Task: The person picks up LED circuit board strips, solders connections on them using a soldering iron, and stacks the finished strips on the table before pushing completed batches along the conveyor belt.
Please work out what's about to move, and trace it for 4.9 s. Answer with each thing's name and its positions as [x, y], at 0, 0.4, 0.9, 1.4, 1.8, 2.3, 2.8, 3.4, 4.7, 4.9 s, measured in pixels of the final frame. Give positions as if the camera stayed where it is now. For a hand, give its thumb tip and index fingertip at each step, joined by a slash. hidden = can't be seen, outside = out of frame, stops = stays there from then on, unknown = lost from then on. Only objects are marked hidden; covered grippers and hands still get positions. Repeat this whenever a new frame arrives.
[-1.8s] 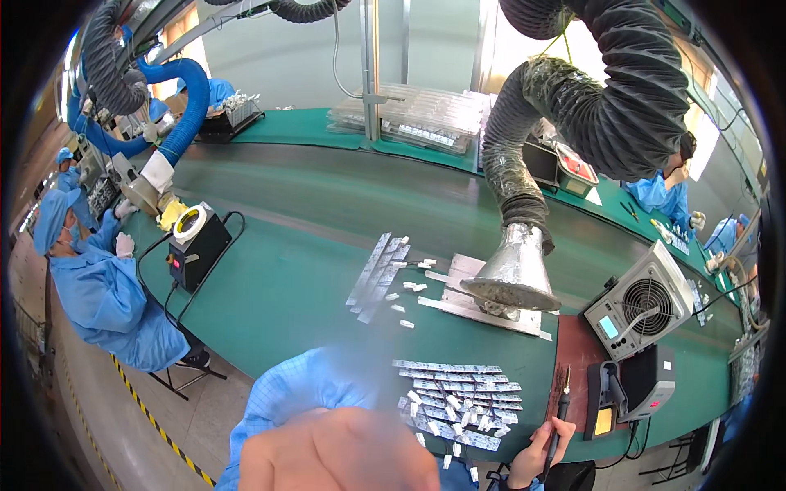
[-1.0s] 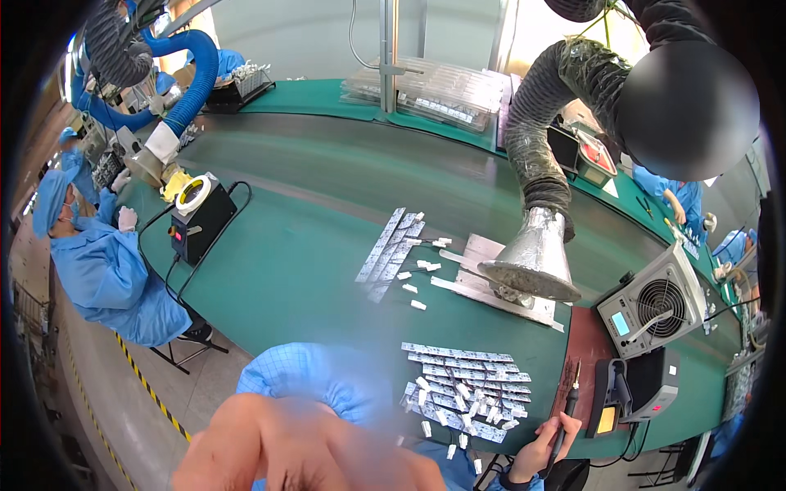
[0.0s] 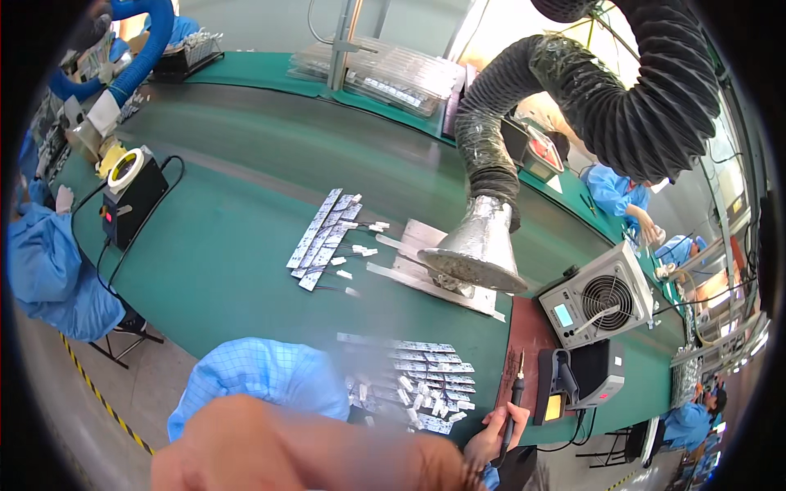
black soldering iron: [513, 403] [517, 397] [522, 385] [521, 384] [512, 431] [516, 418] [520, 403] [524, 408] [519, 402] [519, 403]
left hand: [482, 479]/[462, 464] outside outside outside outside/[486, 485] outside [133, 319]/[190, 274] [200, 161]/[197, 175] [440, 489]/[483, 459] [483, 486]/[495, 436]

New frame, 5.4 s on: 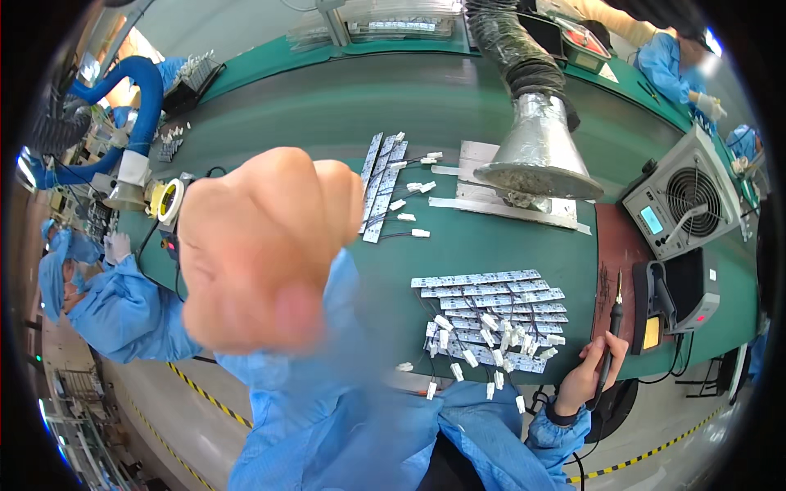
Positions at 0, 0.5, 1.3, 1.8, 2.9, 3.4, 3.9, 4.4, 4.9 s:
black soldering iron: [613, 329] [615, 329] [621, 307] [542, 283] [533, 282] [576, 265] [573, 263] stops
white LED circuit strip with wires: [476, 279] [491, 277] [493, 243] [494, 242] hidden [492, 241] stops
left hand: [285, 381]/[282, 370] [448, 295]/[446, 271] [462, 264]/[472, 238] [464, 265]/[475, 241] unknown
right hand: [601, 340]/[604, 333] [609, 345]/[619, 331] [661, 306]/[639, 314] [542, 259]/[542, 277] [528, 255]/[533, 271] [590, 236]/[580, 265] [581, 232]/[576, 263] [578, 233]/[574, 262] [574, 232]/[570, 260]

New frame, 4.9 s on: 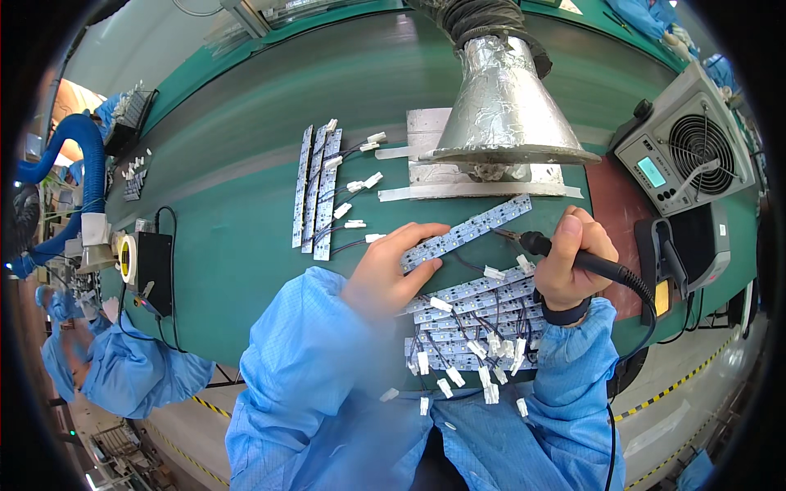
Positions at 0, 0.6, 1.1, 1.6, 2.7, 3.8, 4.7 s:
black soldering iron: [566, 253] [606, 230] [602, 226] [601, 226] [623, 218] [623, 218] [561, 299]
white LED circuit strip with wires: [467, 231] [469, 230] [469, 229] [469, 230] [422, 241] [287, 192] [287, 192]
white LED circuit strip with wires: [470, 288] [470, 288] [470, 288] [470, 288] [470, 288] [474, 285] [472, 239]
left hand: [436, 264]/[445, 230] [434, 264]/[441, 231] [435, 263]/[442, 231] [435, 263]/[444, 232] [381, 287]/[377, 247] [441, 312]/[442, 278] [439, 277]/[448, 236]
right hand: [569, 217]/[567, 249] [620, 191]/[609, 226] [613, 185]/[602, 224] [610, 187]/[597, 220] [643, 185]/[622, 211] [638, 181]/[616, 213] [578, 271]/[566, 288]

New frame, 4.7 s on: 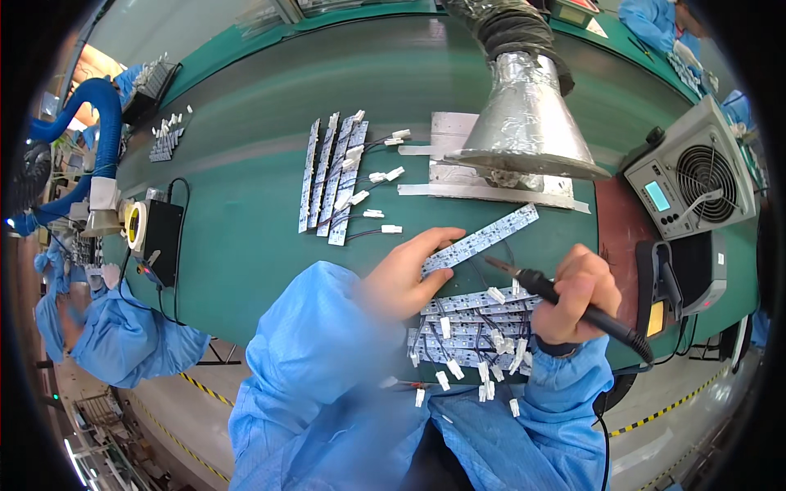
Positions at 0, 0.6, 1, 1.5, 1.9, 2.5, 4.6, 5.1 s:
black soldering iron: [562, 300] [529, 303] [526, 303] [549, 298] [576, 269] stops
right hand: [580, 274]/[567, 291] [524, 272]/[531, 288] [520, 272]/[528, 287] [559, 269]/[553, 286] [590, 234]/[583, 269] stops

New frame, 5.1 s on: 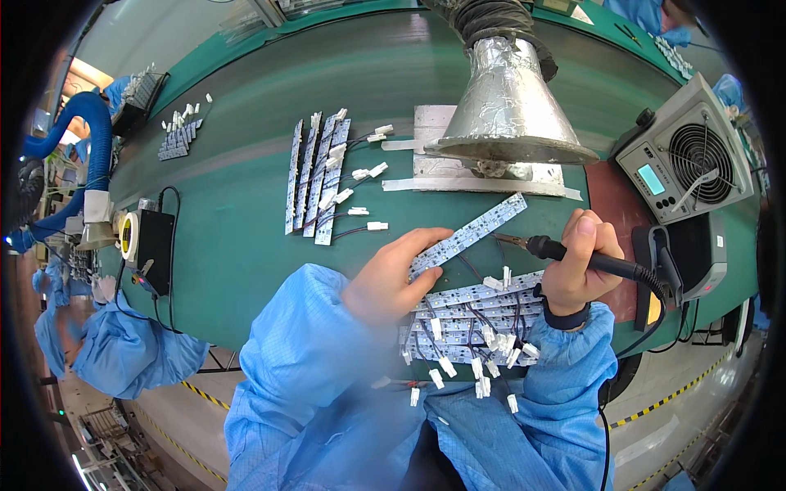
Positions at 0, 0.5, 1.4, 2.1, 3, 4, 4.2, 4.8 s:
black soldering iron: [571, 255] [566, 250] [599, 239] [598, 222] hidden [608, 215] [615, 218] [599, 215]
white LED circuit strip with wires: hidden hidden [471, 233] [469, 234] [470, 233] [465, 232] [456, 235] [290, 157]
right hand: [583, 217]/[580, 255] [569, 211]/[568, 247] [615, 203]/[603, 234] [610, 183]/[599, 224] unknown

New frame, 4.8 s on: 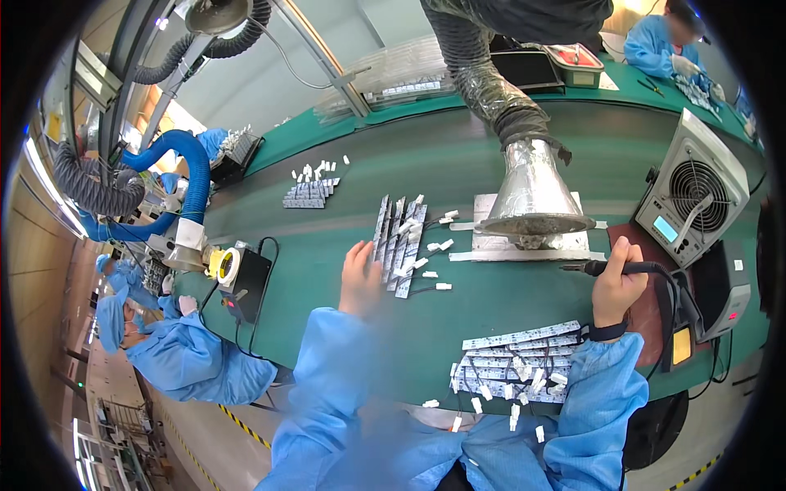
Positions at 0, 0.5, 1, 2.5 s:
small stack of LED strips: [402, 245] [403, 241] [431, 153] [431, 153]
left hand: [372, 263]/[368, 244] [413, 297]/[398, 242] [387, 171]/[368, 154] [302, 174]/[303, 173]

